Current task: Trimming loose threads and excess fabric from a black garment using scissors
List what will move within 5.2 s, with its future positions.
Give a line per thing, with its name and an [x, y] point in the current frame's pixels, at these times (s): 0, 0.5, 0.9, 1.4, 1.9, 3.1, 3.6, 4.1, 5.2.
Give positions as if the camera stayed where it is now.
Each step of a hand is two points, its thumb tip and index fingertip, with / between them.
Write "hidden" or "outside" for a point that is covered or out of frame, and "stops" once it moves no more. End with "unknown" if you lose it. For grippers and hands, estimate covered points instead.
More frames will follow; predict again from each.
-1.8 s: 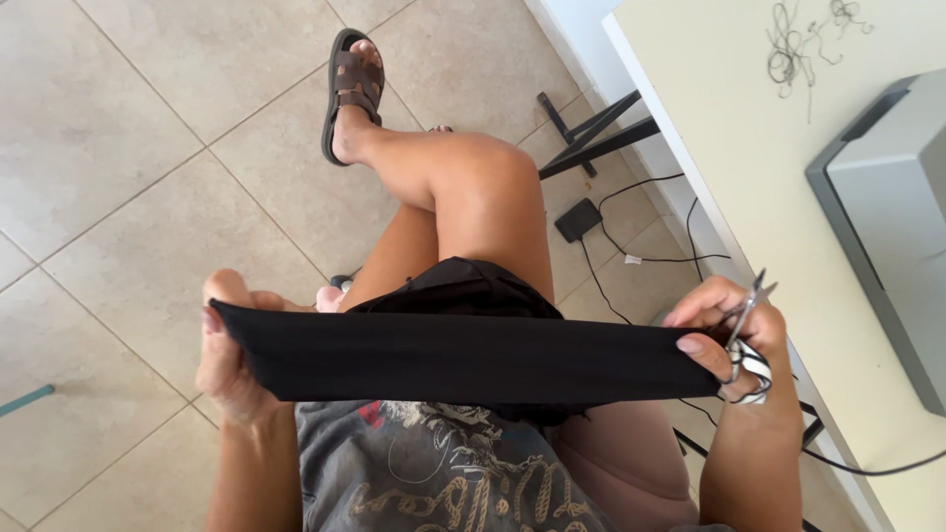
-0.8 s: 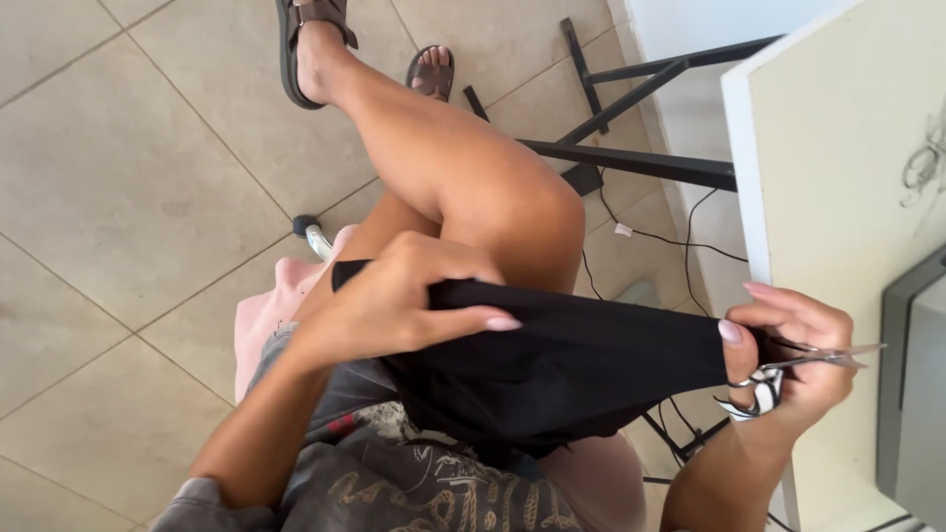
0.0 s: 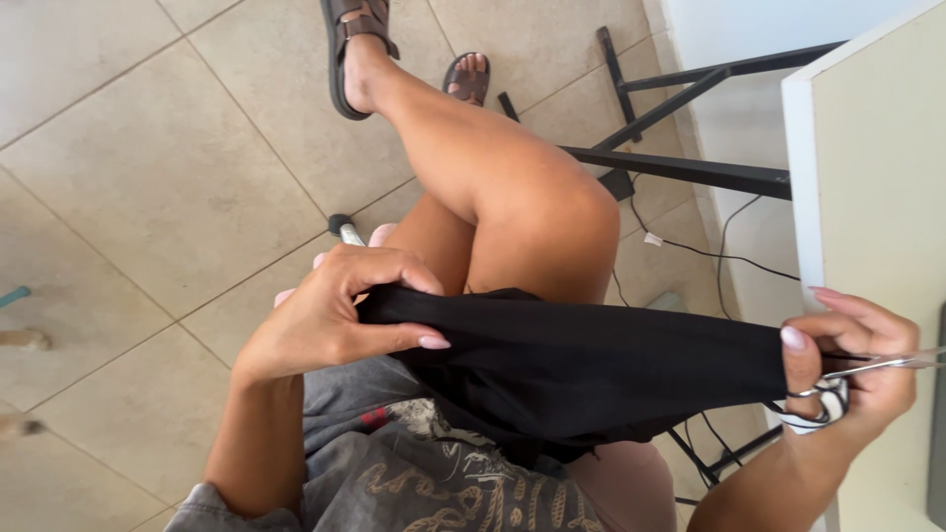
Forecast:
black garment: [569, 366] [564, 373] [555, 374] [555, 381] [553, 398] outside outside [520, 394] [515, 401]
small scissors with striped ribbon: [857, 369] [856, 374] [866, 395] [871, 416] [883, 448] outside outside [816, 378] [799, 431]
left hand: [446, 341]/[433, 316] [434, 350]/[438, 313] [423, 343]/[427, 314] [413, 347]/[417, 321] [406, 369]/[412, 338] outside outside [395, 330]/[393, 302] [564, 365]/[556, 351]
right hand: [791, 323]/[812, 310] [791, 327]/[810, 314] [792, 348]/[833, 326] [798, 366]/[836, 345] [811, 394]/[852, 374] outside outside [774, 315]/[822, 310] [730, 432]/[822, 328]

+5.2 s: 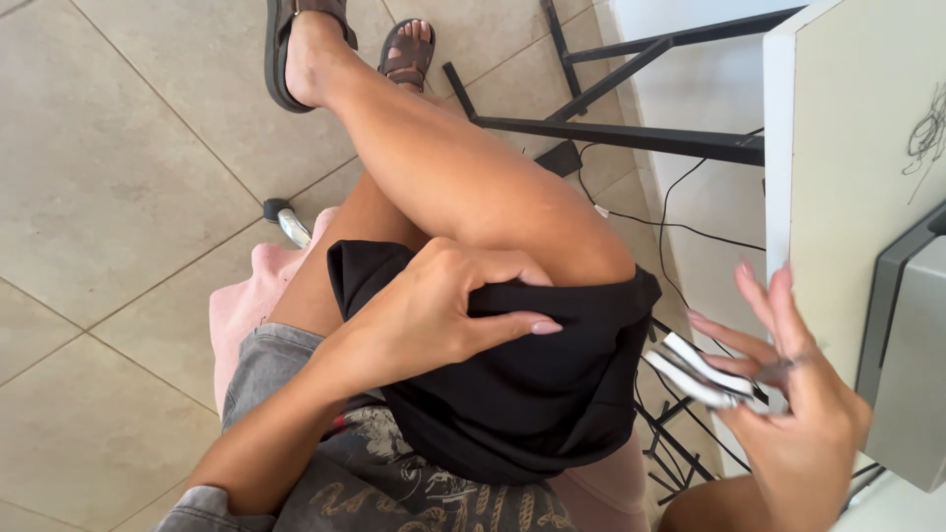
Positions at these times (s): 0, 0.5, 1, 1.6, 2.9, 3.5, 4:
black garment: [510, 372] [484, 383] [497, 378] [500, 380] stops
small scissors with striped ribbon: [773, 372] [594, 377] [584, 367] [590, 364] [608, 360] [596, 363] [599, 360]
left hand: [557, 330]/[547, 318] [561, 324]/[576, 316] [565, 317]/[579, 311] [567, 316]/[581, 309] [573, 312]/[570, 332] [576, 313]/[581, 331] [575, 318]/[581, 332]
right hand: [706, 381]/[794, 273] [601, 467]/[537, 353] [548, 411]/[559, 354] [559, 385]/[555, 348] [578, 379]/[579, 354] [586, 410]/[562, 355] [590, 407]/[566, 354]

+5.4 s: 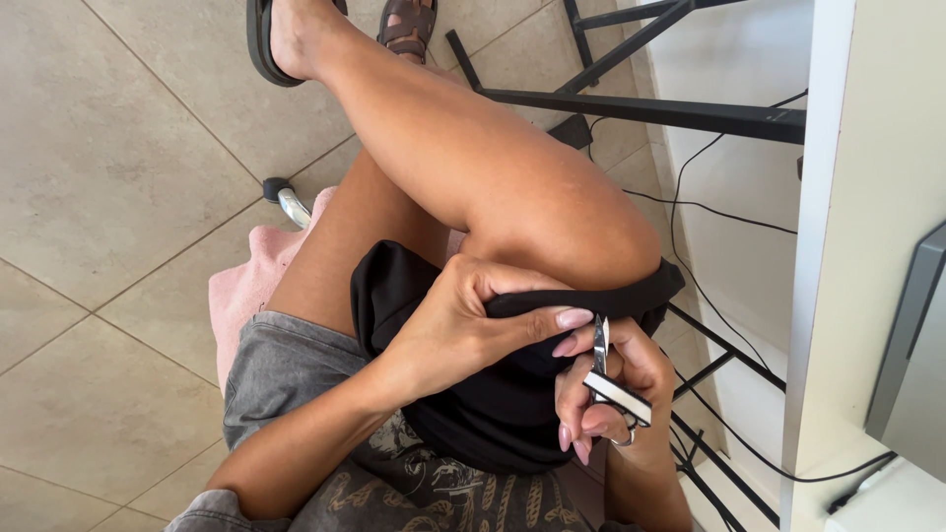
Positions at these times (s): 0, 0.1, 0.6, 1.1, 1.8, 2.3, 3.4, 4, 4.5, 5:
black garment: [503, 387] [502, 388] [501, 387] [500, 389] [502, 392] [504, 394] [507, 400] [513, 406] stops
small scissors with striped ribbon: [602, 366] [601, 366] [603, 367] [603, 370] [606, 374] [605, 374] [597, 386] [610, 389] stops
left hand: [586, 319]/[585, 343] [584, 319]/[583, 344] [584, 323]/[590, 336] [588, 328]/[599, 336] [591, 329]/[587, 355] [589, 329]/[583, 359] [596, 317]/[542, 379] [608, 322]/[567, 381] [613, 319]/[568, 384] [618, 323]/[571, 396]
right hand: [591, 416]/[570, 357] [592, 414]/[568, 355] [596, 415]/[571, 355] [587, 420]/[575, 357] [594, 423]/[570, 359] [596, 425]/[571, 363] [573, 431]/[563, 368] [581, 433]/[574, 374] [588, 437]/[578, 377] [590, 436]/[579, 381]

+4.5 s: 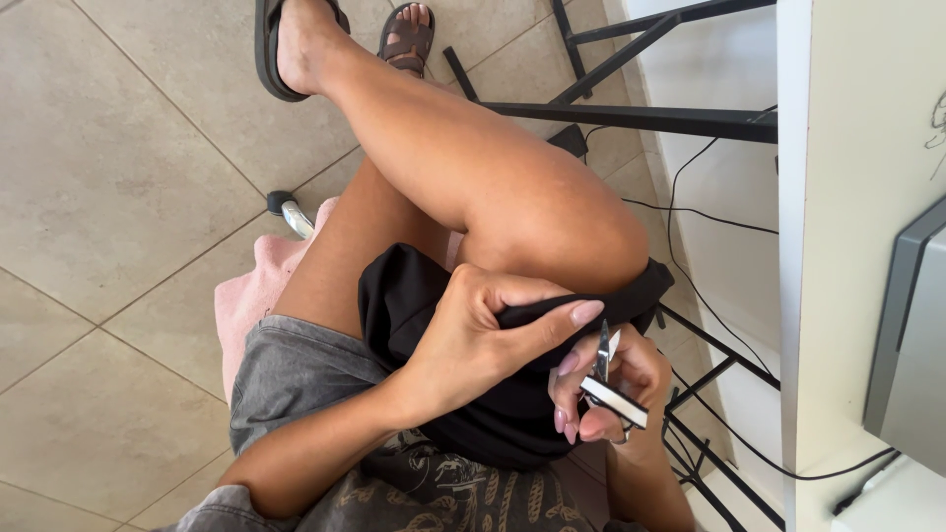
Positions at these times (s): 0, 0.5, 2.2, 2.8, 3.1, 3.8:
black garment: [511, 396] [510, 393] [561, 406] [571, 398] [590, 393] [572, 395]
small scissors with striped ribbon: [602, 371] [602, 375] [794, 417] [911, 359] [917, 283] [926, 217]
left hand: [601, 309]/[561, 372] [604, 311]/[563, 381] [628, 333]/[608, 359] [619, 316]/[626, 326] [635, 324]/[632, 331] [643, 335]/[654, 331]
right hand: [583, 426]/[573, 372] [584, 425]/[575, 375] [720, 393]/[743, 360] [835, 350]/[902, 278] [863, 304]/[908, 264] [631, 334]/[665, 307]

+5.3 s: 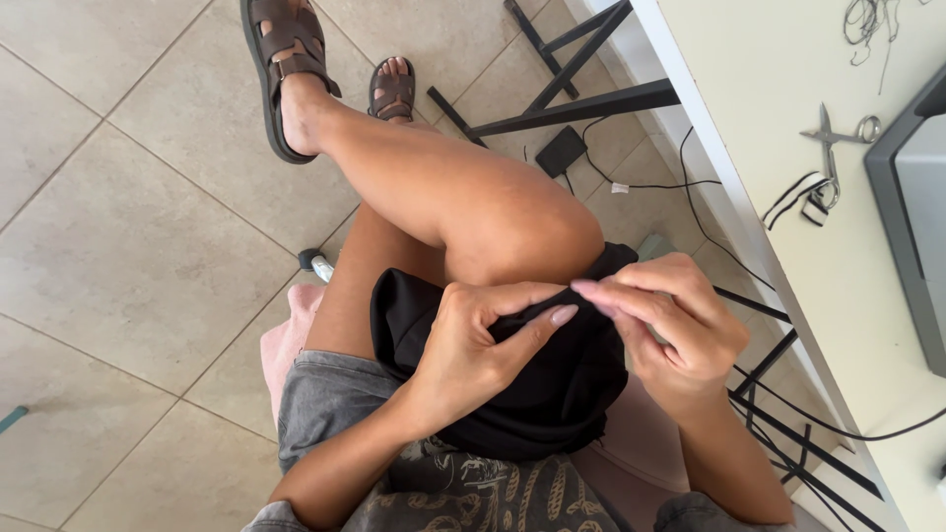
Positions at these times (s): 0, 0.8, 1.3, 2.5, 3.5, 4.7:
black garment: [529, 378] [530, 378] [527, 377] [526, 369] [498, 364] [472, 365]
small scissors with striped ribbon: [829, 145] [829, 145] [829, 145] [829, 145] [774, 238] [544, 339]
left hand: [572, 312]/[594, 293] [575, 313]/[594, 299] [567, 308]/[577, 310] [553, 296]/[553, 291] [519, 291]/[522, 281] [518, 282]/[530, 285]
right hand: [603, 283]/[589, 285] [610, 278]/[598, 287] [613, 287]/[616, 280] [865, 160]/[882, 133] [736, 232]/[807, 187] [559, 414]/[553, 349]

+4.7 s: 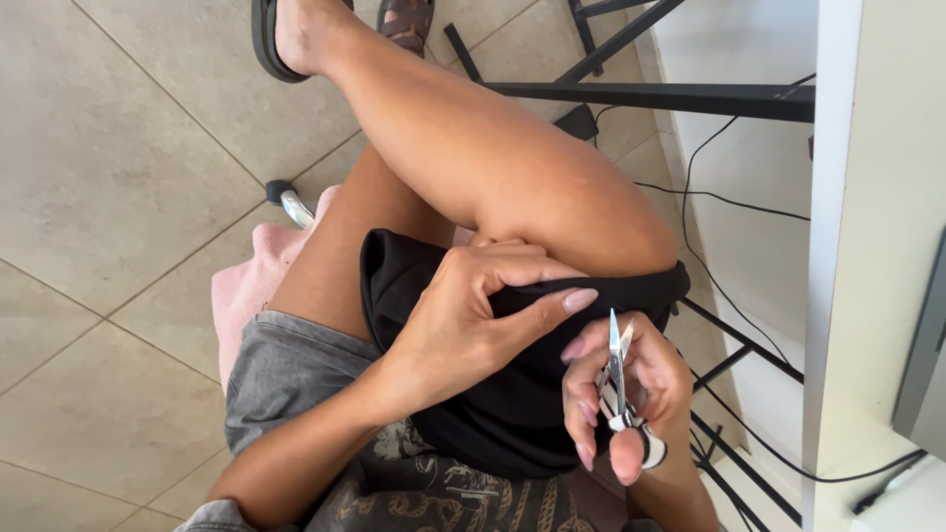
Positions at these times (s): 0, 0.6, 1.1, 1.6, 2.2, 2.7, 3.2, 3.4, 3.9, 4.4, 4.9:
black garment: [514, 384] [516, 383] [516, 382] [517, 387] [515, 387] [518, 386] [518, 387] [518, 386] [517, 387] [520, 394] [522, 408]
small scissors with striped ribbon: [616, 375] [618, 370] [616, 364] [617, 374] [619, 375] [616, 370] [612, 372] [614, 371] [616, 372] [621, 375] [640, 376]
left hand: [592, 299]/[597, 301] [590, 298]/[601, 303] [591, 298]/[598, 305] [591, 299]/[598, 306] [591, 300]/[601, 305] [590, 303]/[601, 308] [590, 302]/[600, 307] [590, 302]/[601, 309] [592, 306]/[599, 311] [598, 313]/[603, 319] [629, 325]/[629, 338]
right hand: [620, 467]/[595, 371] [628, 444]/[573, 352] [624, 432]/[571, 347] [626, 445]/[572, 350] [625, 447]/[575, 355] [621, 434]/[570, 351] [619, 439]/[567, 353] [617, 433]/[567, 352] [619, 436]/[568, 349] [601, 448]/[574, 355] [620, 445]/[600, 366]

